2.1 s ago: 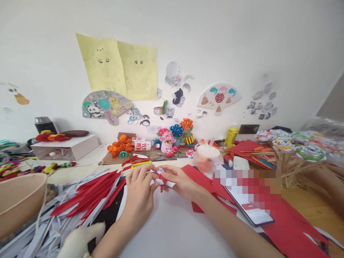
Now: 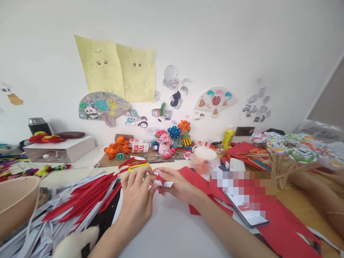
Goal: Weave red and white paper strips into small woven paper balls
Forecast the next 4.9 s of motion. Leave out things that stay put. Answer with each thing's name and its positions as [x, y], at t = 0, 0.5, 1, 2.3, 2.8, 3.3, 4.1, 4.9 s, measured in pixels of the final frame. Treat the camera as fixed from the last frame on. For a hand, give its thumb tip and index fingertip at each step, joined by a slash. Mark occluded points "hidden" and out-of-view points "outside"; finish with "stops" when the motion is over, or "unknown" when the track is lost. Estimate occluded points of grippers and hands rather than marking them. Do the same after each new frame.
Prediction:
red and white woven paper ball with loose strip ends: [159, 179] [158, 178] [158, 179] [159, 183] [153, 183] [154, 182] stops
left hand: [153, 184]/[155, 184] [153, 183]/[155, 184] [151, 182]/[154, 183] [156, 182]/[156, 187] [150, 176]/[150, 182] [150, 178]/[150, 182] [147, 175]/[148, 180] [148, 178]/[150, 184]
right hand: [160, 173]/[153, 174] [159, 173]/[153, 174] [158, 173]/[153, 174] [159, 172]/[153, 179] [154, 186]/[157, 188] [158, 185]/[158, 192] [155, 188]/[156, 194] [155, 182]/[156, 184]

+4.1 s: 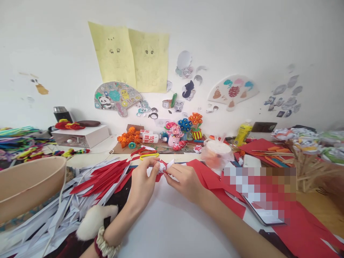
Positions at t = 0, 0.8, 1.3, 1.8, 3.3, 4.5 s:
red and white woven paper ball with loose strip ends: [163, 168] [165, 168] [165, 170] [170, 166] [171, 169] [172, 171]
left hand: [158, 163]/[159, 167] [160, 165]/[161, 171] [162, 165]/[162, 171] [162, 162]/[161, 167] [161, 169]/[163, 173] [166, 167]/[161, 177]
right hand: [166, 175]/[166, 181] [166, 170]/[166, 172] [166, 172]/[163, 160] [168, 174]/[164, 159] [170, 167]/[168, 172] [172, 173]/[166, 170]

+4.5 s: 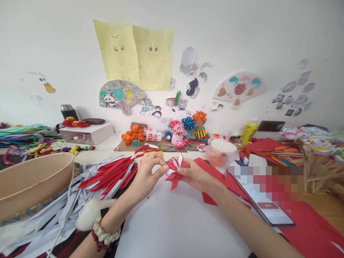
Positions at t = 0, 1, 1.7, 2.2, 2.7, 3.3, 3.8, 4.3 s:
red and white woven paper ball with loose strip ends: [176, 168] [178, 172] [183, 170] [176, 168] [168, 167] [172, 167] [171, 166] [170, 165]
left hand: [170, 165]/[165, 174] [170, 164]/[168, 172] [177, 175]/[182, 168] [179, 174]/[176, 160] [163, 164]/[166, 155] [170, 169]/[172, 168] [167, 167]/[167, 171] [167, 168]/[167, 172]
right hand: [176, 170]/[170, 168] [177, 177]/[170, 166] [185, 172]/[171, 155] [180, 179]/[173, 149] [171, 170]/[171, 165] [171, 171]/[170, 167] stops

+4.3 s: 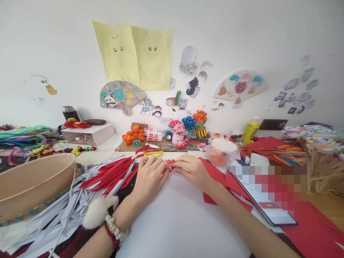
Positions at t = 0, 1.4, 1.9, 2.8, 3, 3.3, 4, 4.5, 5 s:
red and white woven paper ball with loose strip ends: [170, 165] [172, 167] [169, 175] [166, 170] [166, 171] [166, 172] [171, 170] [175, 174] [175, 176]
left hand: [167, 167]/[167, 172] [171, 171]/[171, 173] [172, 190]/[166, 198] [170, 185]/[168, 190] [172, 185]/[166, 192] [170, 183]/[168, 190] [171, 177]/[171, 176] [170, 175]/[175, 178] [173, 177]/[176, 181]
right hand: [173, 171]/[169, 168] [176, 169]/[174, 172] [175, 188]/[179, 197] [174, 183]/[175, 187] [174, 183]/[177, 190] [175, 181]/[178, 191] [177, 173]/[178, 180] [180, 173]/[181, 180] [182, 174]/[181, 181]

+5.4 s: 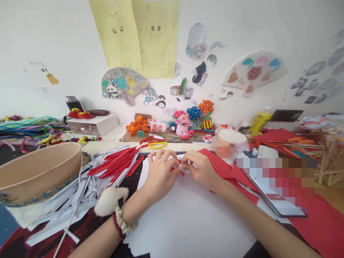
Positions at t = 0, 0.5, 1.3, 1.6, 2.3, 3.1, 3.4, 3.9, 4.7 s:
red and white woven paper ball with loose strip ends: [180, 166] [177, 160] [173, 161] [175, 162] [178, 165] [178, 165] [180, 165] [179, 165] [177, 167]
left hand: [181, 166]/[179, 171] [178, 159]/[178, 164] [173, 153]/[173, 159] [169, 151]/[173, 157] [172, 156]/[173, 160] [175, 157]/[175, 162] [175, 158]/[173, 162] [176, 159]/[171, 166] [178, 160]/[174, 163]
right hand: [183, 162]/[185, 167] [179, 164]/[183, 172] [178, 166]/[181, 163] [174, 166]/[172, 154] [176, 171]/[172, 161] [177, 174]/[171, 158] [179, 175]/[177, 159] [178, 174]/[175, 159] [177, 177]/[173, 154]

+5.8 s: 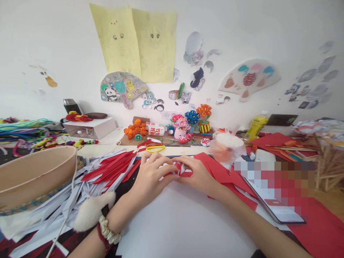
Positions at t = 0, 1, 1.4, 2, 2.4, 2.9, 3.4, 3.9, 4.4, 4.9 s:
red and white woven paper ball with loose strip ends: [180, 169] [179, 167] [175, 164] [175, 164] [175, 165] [173, 169] [172, 172] [173, 172] [173, 167] [174, 167]
left hand: [178, 175]/[177, 172] [174, 170]/[177, 171] [171, 167]/[171, 172] [173, 169]/[171, 174] [172, 169]/[171, 174] [174, 182]/[172, 188] [174, 188]/[169, 198] [175, 188]/[170, 197] [176, 177]/[175, 180] [177, 176]/[176, 180]
right hand: [174, 178]/[170, 163] [176, 173]/[172, 159] [176, 170]/[179, 168] [176, 172]/[178, 169] [179, 170]/[177, 171] [179, 182]/[183, 191] [181, 187]/[184, 198] [182, 186]/[184, 195] [183, 174]/[179, 178] [182, 174]/[180, 179]

